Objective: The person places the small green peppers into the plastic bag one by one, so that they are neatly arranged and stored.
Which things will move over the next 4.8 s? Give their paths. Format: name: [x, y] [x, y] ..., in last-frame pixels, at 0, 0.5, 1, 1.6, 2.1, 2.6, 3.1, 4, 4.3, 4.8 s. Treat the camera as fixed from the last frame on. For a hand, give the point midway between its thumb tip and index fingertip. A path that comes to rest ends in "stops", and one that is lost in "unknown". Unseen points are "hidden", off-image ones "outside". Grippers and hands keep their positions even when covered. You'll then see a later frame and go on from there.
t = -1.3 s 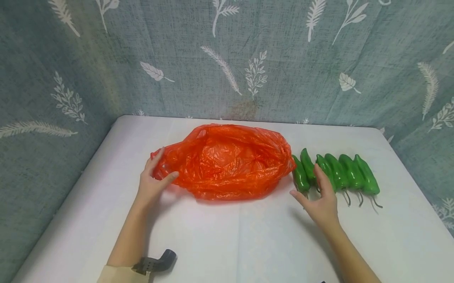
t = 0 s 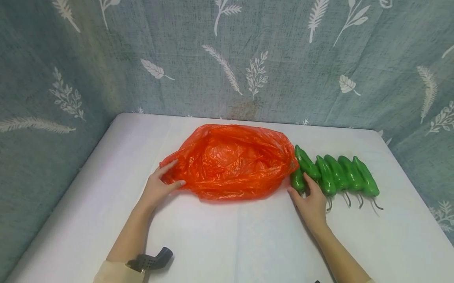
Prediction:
slim green pepper: [297, 178] [303, 174] [310, 167] [311, 155] [293, 147] [274, 139] [254, 137] [234, 134] [230, 138] [231, 147]
right hand: [291, 181] [298, 180] [307, 176] [310, 164] [295, 156] [280, 147] [260, 141] [238, 135] [235, 139] [234, 145]

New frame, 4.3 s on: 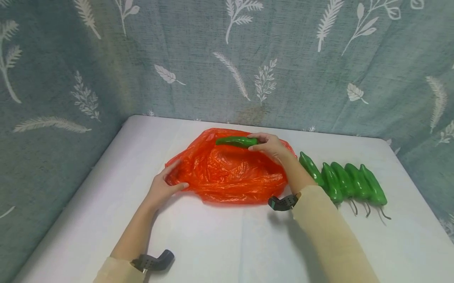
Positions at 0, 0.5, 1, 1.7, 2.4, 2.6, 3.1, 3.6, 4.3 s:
slim green pepper: [238, 141] [238, 150] stops
right hand: [242, 143] [241, 149] [243, 149] [244, 145] [251, 139] [256, 138] [268, 143] [282, 149] [300, 154]

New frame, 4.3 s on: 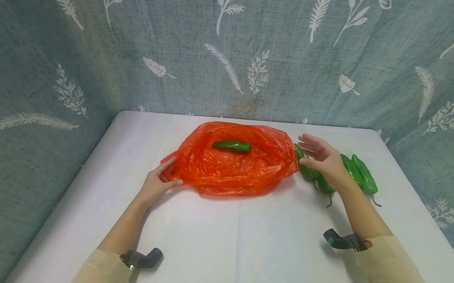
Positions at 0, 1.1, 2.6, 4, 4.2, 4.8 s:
grooved green pepper: [306, 166] [306, 166] [307, 161] [317, 152] [317, 150] [313, 144]
right hand: [293, 147] [310, 157] [297, 164] [310, 157] [309, 155] [307, 150]

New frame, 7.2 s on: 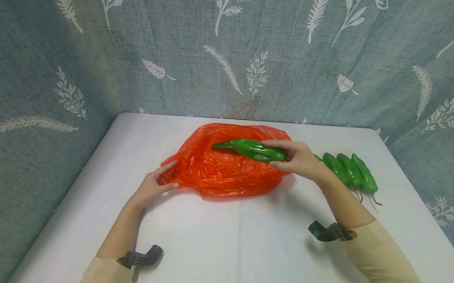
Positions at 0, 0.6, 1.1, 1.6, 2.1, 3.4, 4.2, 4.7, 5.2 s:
grooved green pepper: [258, 151] [247, 148] [238, 148] [233, 153] stops
right hand: [261, 155] [249, 151] [241, 149] [235, 152] [235, 156] [237, 151] [242, 147] [252, 150] [263, 158]

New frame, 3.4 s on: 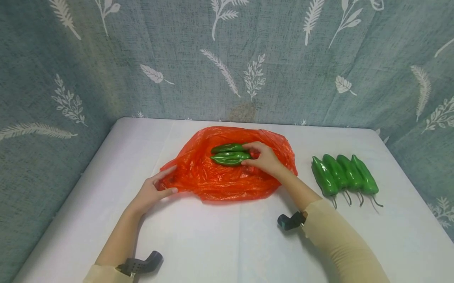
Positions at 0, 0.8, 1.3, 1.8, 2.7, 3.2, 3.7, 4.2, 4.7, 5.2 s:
right hand: [236, 154] [241, 150] [251, 153] [262, 161] [297, 170] [311, 171] [319, 171] [318, 172] [314, 175] [310, 176]

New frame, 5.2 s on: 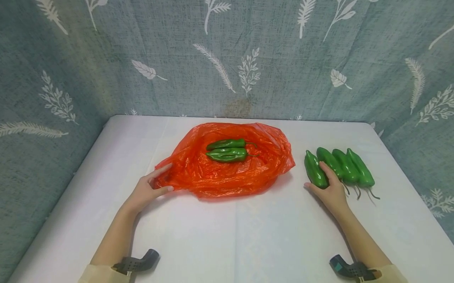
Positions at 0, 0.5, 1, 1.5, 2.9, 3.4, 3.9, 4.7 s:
plump green pepper: [316, 170] [314, 170] [315, 169] [317, 164] [294, 155] [274, 152] [261, 149] [237, 149]
right hand: [306, 172] [308, 172] [311, 171] [313, 165] [290, 157] [272, 155] [259, 152] [238, 151]

